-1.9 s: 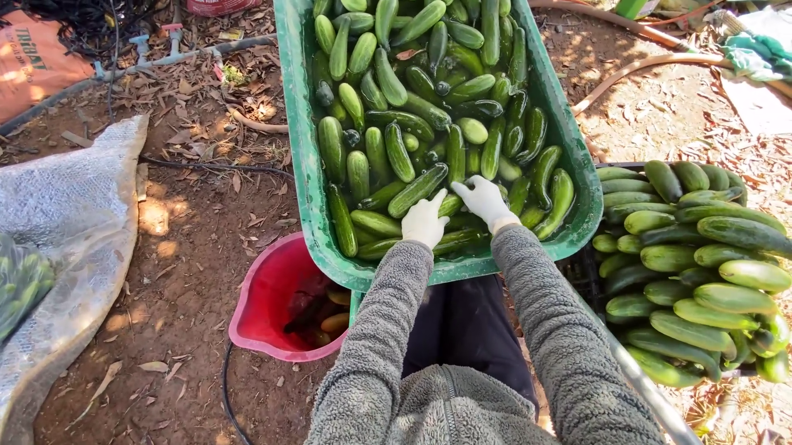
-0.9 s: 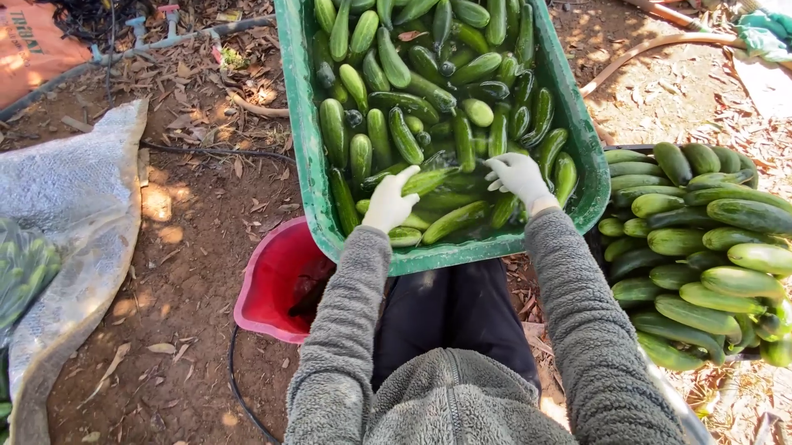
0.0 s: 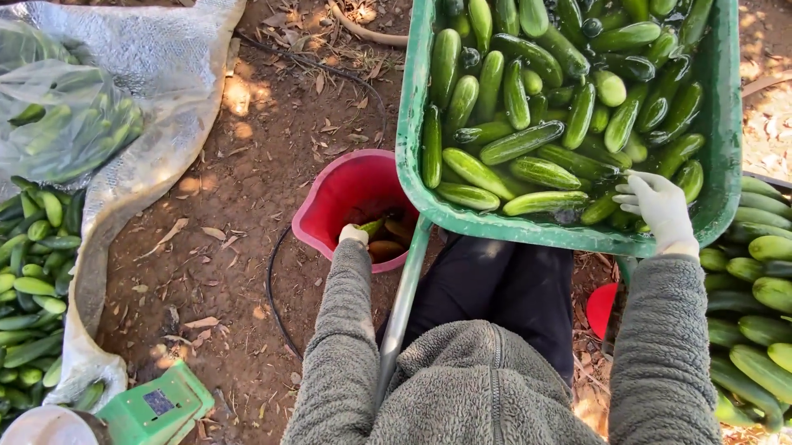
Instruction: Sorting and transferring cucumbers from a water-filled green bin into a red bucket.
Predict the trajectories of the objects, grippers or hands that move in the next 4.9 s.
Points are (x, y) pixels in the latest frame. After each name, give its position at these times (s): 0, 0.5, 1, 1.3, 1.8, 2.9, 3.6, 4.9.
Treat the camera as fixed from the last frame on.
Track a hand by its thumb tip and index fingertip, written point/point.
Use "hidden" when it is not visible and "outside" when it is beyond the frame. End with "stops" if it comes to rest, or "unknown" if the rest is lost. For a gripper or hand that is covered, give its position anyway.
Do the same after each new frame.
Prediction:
light green cucumber: (368, 230) (375, 209) (374, 211) (371, 212) hidden (354, 225) stops
dark green cucumber: hidden hidden hidden hidden hidden (546, 169) (526, 164) (537, 173)
left hand: (361, 235)/(361, 226) (365, 216)/(366, 202) (363, 221)/(366, 203) (362, 221)/(367, 204) (360, 200)/(352, 187) (533, 154)/(525, 149) (520, 181)/(522, 154) (519, 185)/(543, 160)
right hand: (633, 180)/(627, 172) (674, 174)/(679, 167) (655, 153)/(673, 119) (644, 155)/(650, 141) (639, 164)/(636, 152) (603, 151)/(573, 145) (550, 157)/(548, 153) (559, 162)/(567, 156)

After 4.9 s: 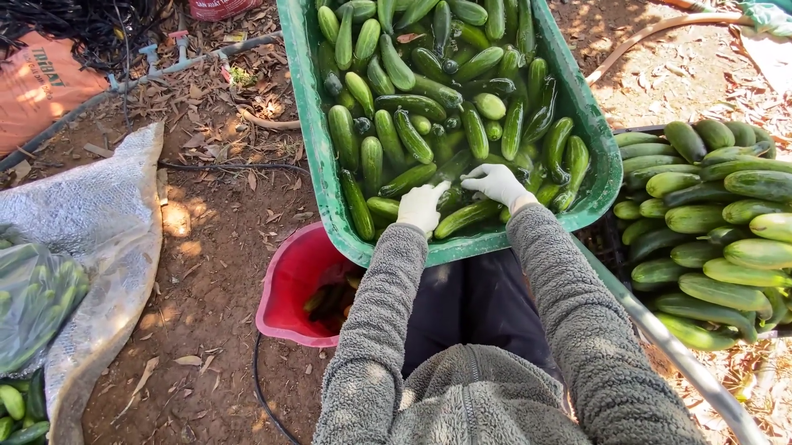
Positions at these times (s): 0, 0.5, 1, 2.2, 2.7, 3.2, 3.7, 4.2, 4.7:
dark green cucumber: (448, 198) (421, 183) (266, 247) hidden hidden hidden (323, 280) stops
long striped green cucumber: hidden hidden hidden hidden hidden (462, 146) (449, 194) (436, 207) (429, 202)
left hand: (438, 213)/(449, 185) (420, 202)/(416, 173) (283, 262)/(258, 243) (316, 300)/(318, 279) (313, 265)/(298, 249) (314, 214)/(306, 191) (428, 219)/(419, 177) (419, 231)/(429, 195) (415, 219)/(411, 185)
right hand: (458, 184)/(465, 176) (469, 165)/(470, 167) (477, 190)/(477, 183) (466, 159)/(463, 152) (451, 138)/(444, 127) (469, 150)/(472, 131) (489, 175)/(485, 172) (451, 187)/(453, 182) (518, 184)/(539, 165)

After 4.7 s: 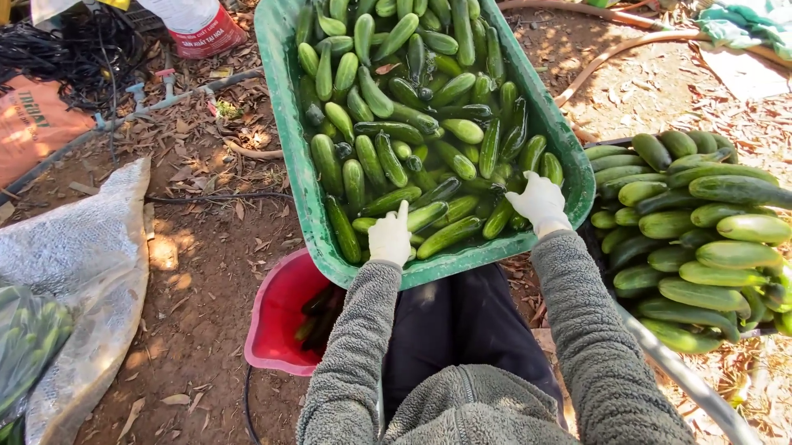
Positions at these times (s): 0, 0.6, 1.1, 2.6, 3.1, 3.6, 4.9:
long striped green cucumber: (422, 218) (417, 204) (423, 213) (438, 203) (415, 206) stops
slim dark green cucumber: hidden hidden (459, 200) (455, 226) (462, 224) (461, 210) (404, 187)
left hand: (409, 235)/(403, 202) (400, 209)/(391, 199) (430, 235)/(417, 234) (426, 210)/(421, 192) (451, 237)/(452, 217) (458, 242)/(444, 217) (397, 214)/(386, 178)
right hand: (507, 195)/(526, 176) (472, 204)/(492, 196) (487, 183)/(493, 193) (473, 207)/(476, 219) (475, 207)/(476, 212) (478, 208)/(485, 198) (476, 216)/(476, 206)

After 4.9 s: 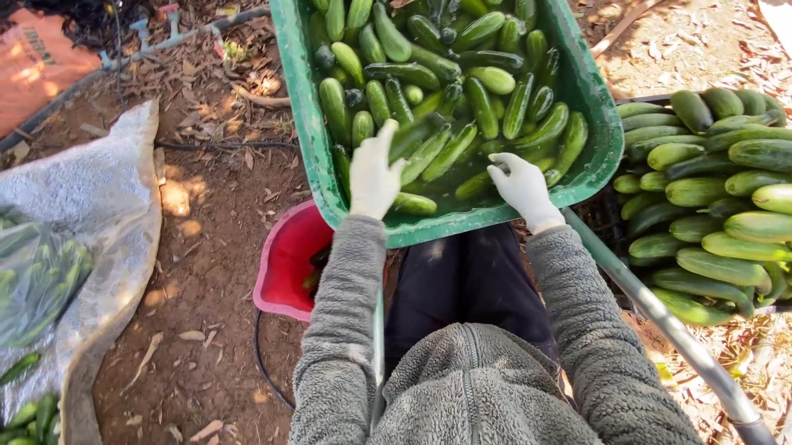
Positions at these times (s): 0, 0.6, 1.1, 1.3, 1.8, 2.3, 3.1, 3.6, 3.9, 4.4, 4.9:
slim dark green cucumber: (413, 135) (318, 252) (361, 270) (361, 273) hidden hidden hidden hidden hidden hidden hidden
glossy dark green cucumber: hidden hidden hidden hidden hidden hidden hidden hidden hidden (398, 158) (413, 166)
left hand: (404, 163)/(395, 123) (326, 265)/(309, 256) (360, 274)/(352, 264) (364, 273)/(358, 264) (322, 238)/(307, 229) (319, 183)/(291, 158) (322, 177)/(302, 144) (322, 176)/(303, 143) (321, 177)/(302, 144) (370, 170)/(363, 138) (402, 182)/(396, 155)
right hand: (488, 170)/(490, 159) (491, 169)/(492, 156) (486, 172)/(487, 160) (484, 172)/(486, 160) (458, 165)/(459, 150) (358, 188)/(342, 162) (450, 165)/(440, 164) (375, 163)/(387, 144) (379, 169)/(388, 144) (402, 137)/(417, 145) (423, 142)/(435, 159)

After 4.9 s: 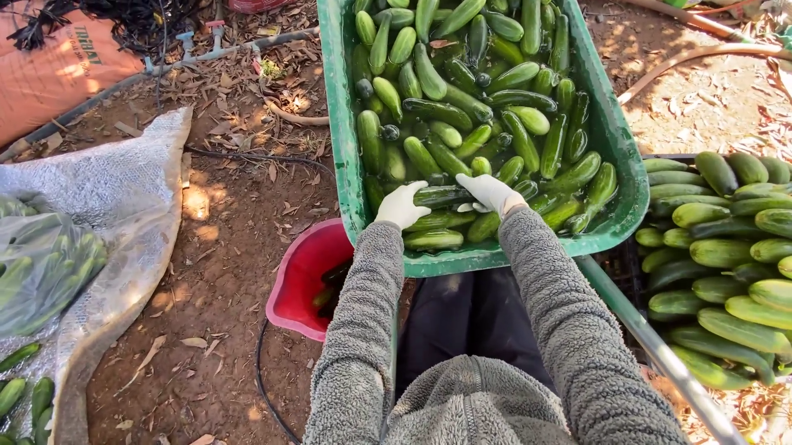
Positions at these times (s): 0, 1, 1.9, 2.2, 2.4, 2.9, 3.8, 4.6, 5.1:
left hand: (429, 210)/(426, 184) (429, 205)/(426, 184) (432, 207)/(428, 188) (427, 195)/(430, 187) (427, 194)/(428, 186) (431, 207)/(433, 186) (423, 190)/(418, 183) (430, 202)/(417, 188) (435, 200)/(428, 180)
right hand: (455, 174)/(464, 191) (452, 178)/(464, 195) (447, 183)/(467, 197) (444, 196)/(457, 193) (456, 206)/(456, 188) (442, 180)/(462, 194) (446, 204)/(449, 180) (452, 204)/(455, 191) (462, 170)/(462, 165)

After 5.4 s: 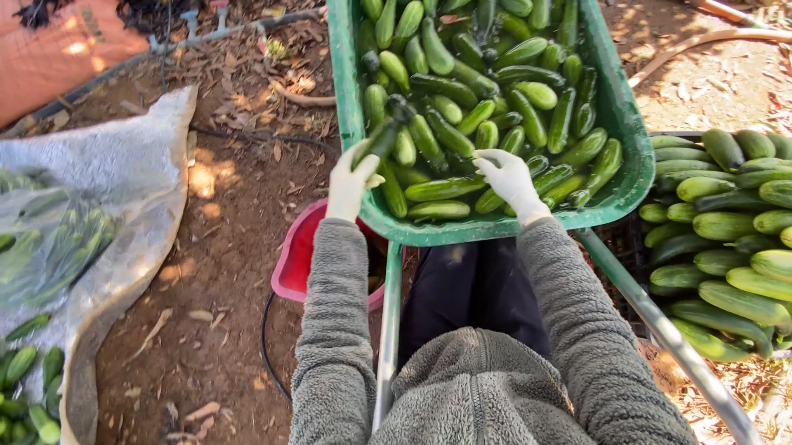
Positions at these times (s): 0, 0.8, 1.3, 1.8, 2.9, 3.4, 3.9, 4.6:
glossy dark green cucumber: (379, 142) (360, 262) (370, 272) (369, 275) hidden hidden hidden hidden
deep green cucumber: hidden hidden (482, 17) (482, 17) (482, 17) (483, 45) (479, 108) (436, 188)
left hand: (375, 157)/(368, 141) (361, 272)/(346, 267) (371, 281)/(361, 272) (368, 281)/(365, 270) (353, 182)/(334, 166) (349, 181)/(336, 164) (349, 176)/(332, 163) (428, 211)/(431, 173)
right hand: (477, 162)/(478, 152) (472, 182)/(469, 172) (467, 187)/(466, 175) (469, 181)/(462, 175) (458, 32)/(465, 19) (470, 65)/(465, 57) (474, 129)/(465, 122) (459, 186)/(445, 187)

